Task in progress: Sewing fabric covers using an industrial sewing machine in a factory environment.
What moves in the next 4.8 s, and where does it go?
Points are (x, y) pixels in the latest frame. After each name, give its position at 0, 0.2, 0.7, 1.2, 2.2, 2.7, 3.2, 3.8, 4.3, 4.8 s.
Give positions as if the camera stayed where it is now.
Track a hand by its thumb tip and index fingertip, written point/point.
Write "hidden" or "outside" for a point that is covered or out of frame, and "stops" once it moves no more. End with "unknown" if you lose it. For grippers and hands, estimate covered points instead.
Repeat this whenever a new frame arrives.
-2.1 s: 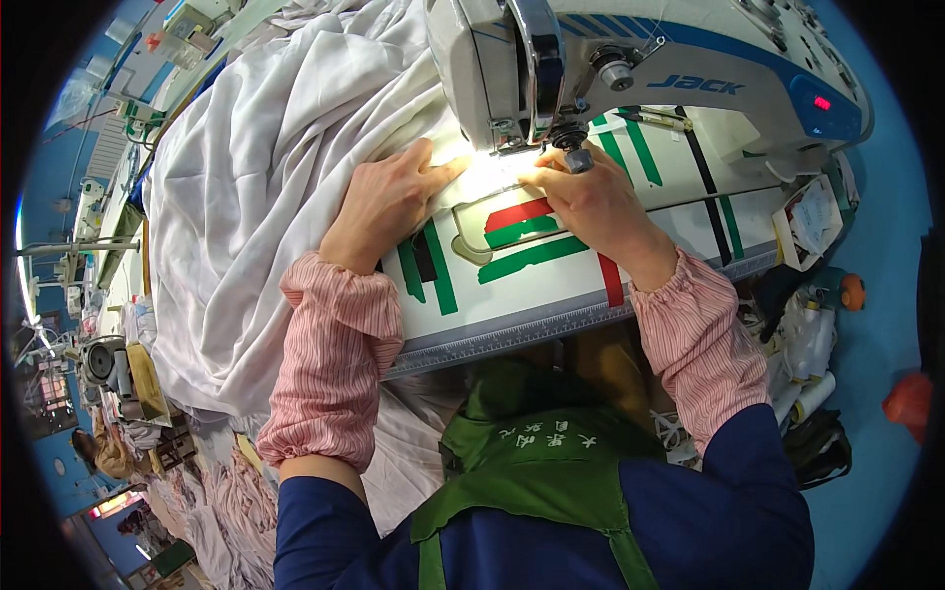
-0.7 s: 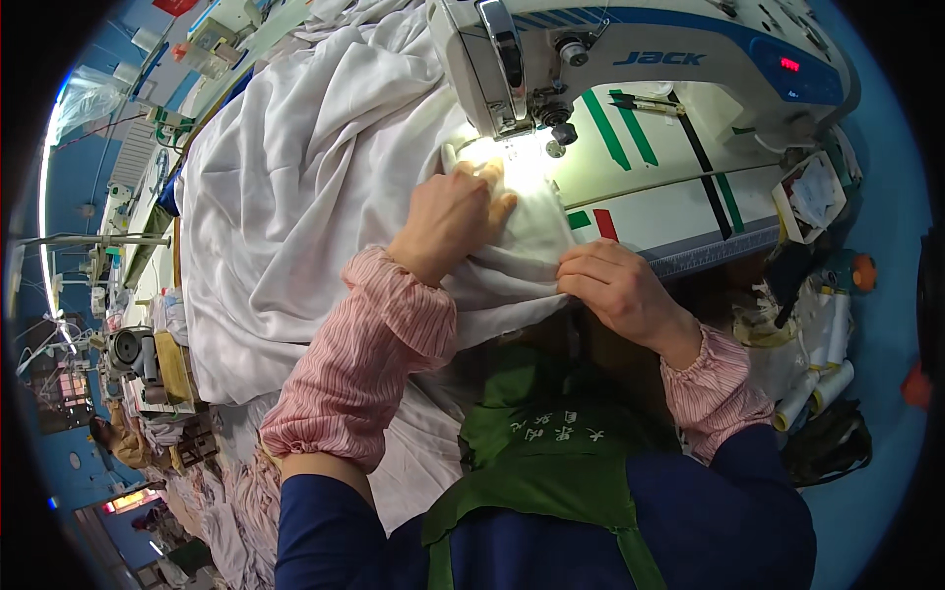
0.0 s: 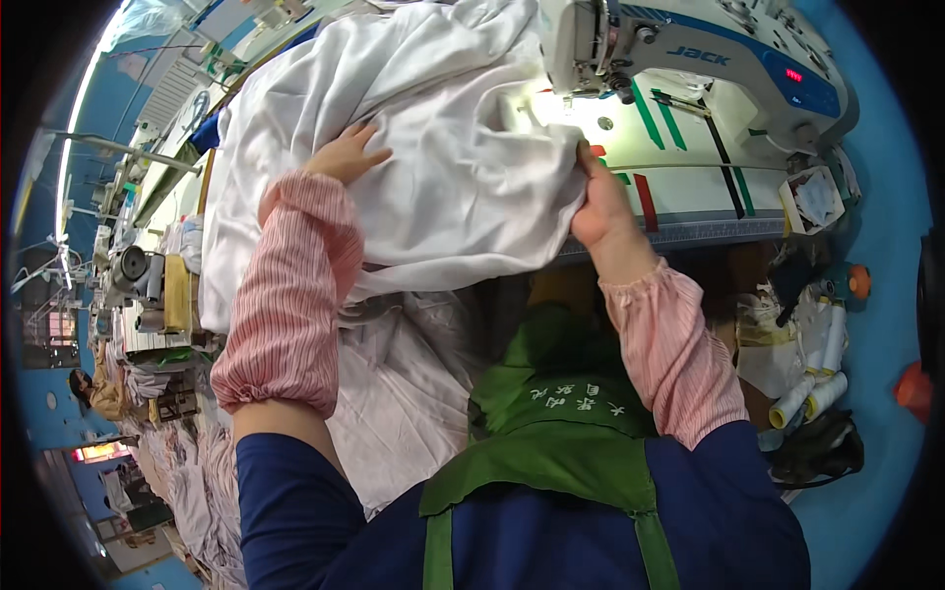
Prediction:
large white fabric cover: (399, 155) (382, 160) (429, 227) (434, 239) (446, 226) (428, 290) (379, 305) (432, 231) (445, 165) (482, 181)
left hand: (392, 153)/(382, 126) (322, 200)/(310, 189) (425, 159)/(418, 117) (352, 198)/(335, 177) (388, 167)/(384, 150) (513, 437)/(491, 407) (424, 460)/(432, 453) (596, 254)/(601, 220) (556, 155)/(552, 126) (525, 106)/(520, 87)
right hand: (571, 134)/(545, 135) (463, 188)/(432, 179) (516, 475)/(502, 434) (537, 495)/(536, 465) (552, 503)/(548, 487) (479, 513)/(490, 494) (503, 404)/(510, 403) (616, 385)/(611, 383) (617, 342)/(611, 333) (614, 280)/(606, 264)

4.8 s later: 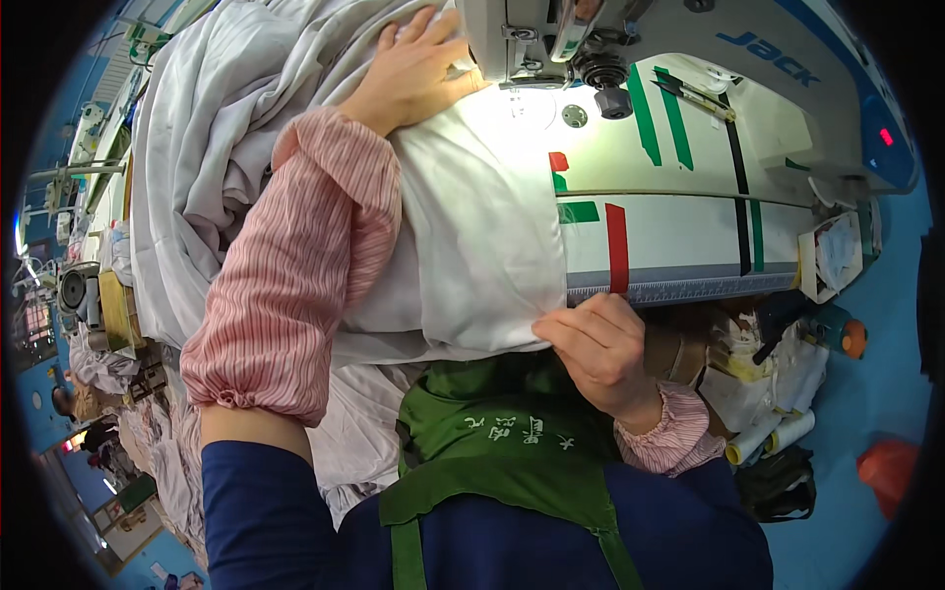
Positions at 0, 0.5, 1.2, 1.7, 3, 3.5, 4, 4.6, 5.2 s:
large white fabric cover: (391, 192) (397, 174) (392, 172) (263, 273) (219, 246) (244, 297) (274, 371) (370, 537) (360, 474)
left hand: (467, 75)/(463, 46) (448, 18)/(450, 2) (437, 11)/outside (371, 394)/(367, 379) (317, 244)/(299, 213) (283, 194)/(278, 182) (435, 229)/(434, 200) (473, 536)/(505, 532) (476, 492)/(490, 485)
right hand: (558, 338)/(547, 327) (555, 223)/(536, 208) (548, 176)/(515, 155) (422, 360)/(416, 338) (360, 323)/(360, 308) (503, 509)/(478, 477) (507, 534)/(500, 528) (489, 562)/(490, 550) (552, 487)/(543, 490)

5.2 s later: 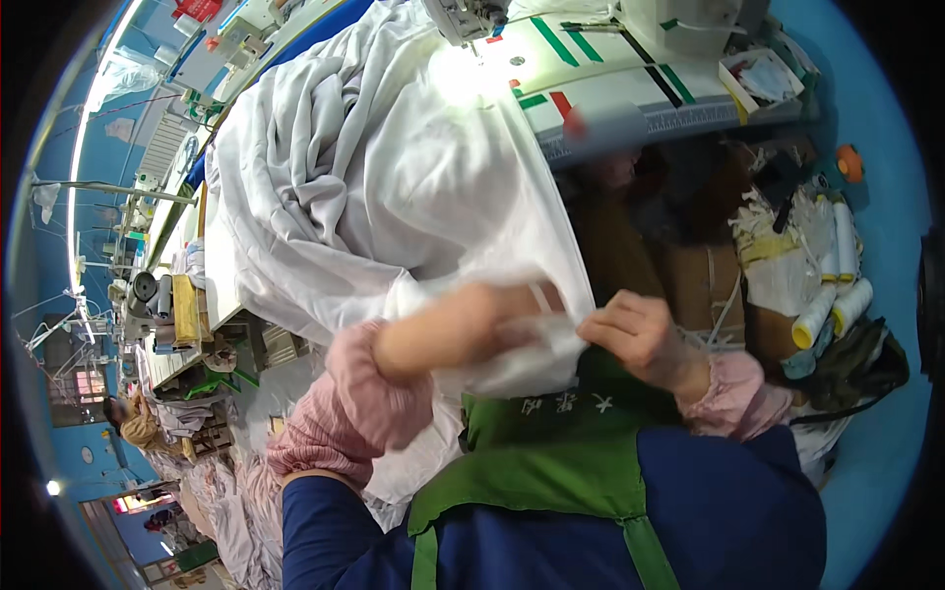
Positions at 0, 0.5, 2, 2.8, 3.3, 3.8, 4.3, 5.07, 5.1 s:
large white fabric cover: (391, 192) (396, 136) (389, 127) (349, 185) (353, 261) (343, 261) (364, 188) (380, 103) (380, 100)
left hand: (516, 334)/(526, 314) (417, 148)/(391, 123) (369, 61)/(353, 49) (451, 213)/(447, 203) (479, 352)/(471, 348) (478, 359)/(479, 357) (526, 316)/(522, 304) (478, 89)/(467, 77) (476, 88)/(466, 76)
right hand: (598, 335)/(585, 328) (580, 287)/(570, 278) (509, 97)/(500, 90) (442, 307)/(436, 287) (497, 410)/(490, 400) (515, 248)/(502, 245) (570, 280)/(560, 274) (548, 198)/(539, 187) (546, 192)/(537, 182)

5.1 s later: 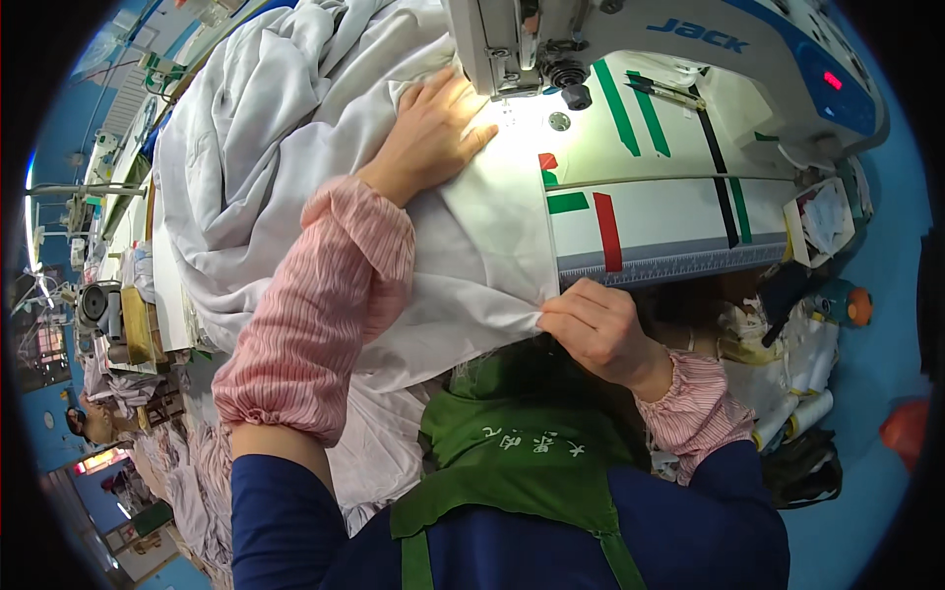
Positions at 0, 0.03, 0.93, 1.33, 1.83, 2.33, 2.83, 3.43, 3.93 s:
large white fabric cover: (354, 170) (355, 163) (388, 166) (316, 189) (341, 305) (334, 264) (317, 235) (355, 224) (377, 203)
left hand: (492, 133)/(481, 108) (490, 128)/(480, 104) (440, 30)/(441, 21) (473, 85)/(453, 43) (442, 430)/(434, 414) (363, 343)/(326, 344) (364, 315)/(337, 311) (408, 292)/(392, 273) (340, 357)/(351, 337)
right hand: (554, 325)/(548, 320) (554, 318)/(548, 313) (538, 159)/(531, 150) (513, 350)/(510, 319) (398, 378)/(394, 351) (427, 39)/(390, 46) (547, 262)/(479, 235) (568, 371)/(510, 326) (488, 396)/(484, 395)

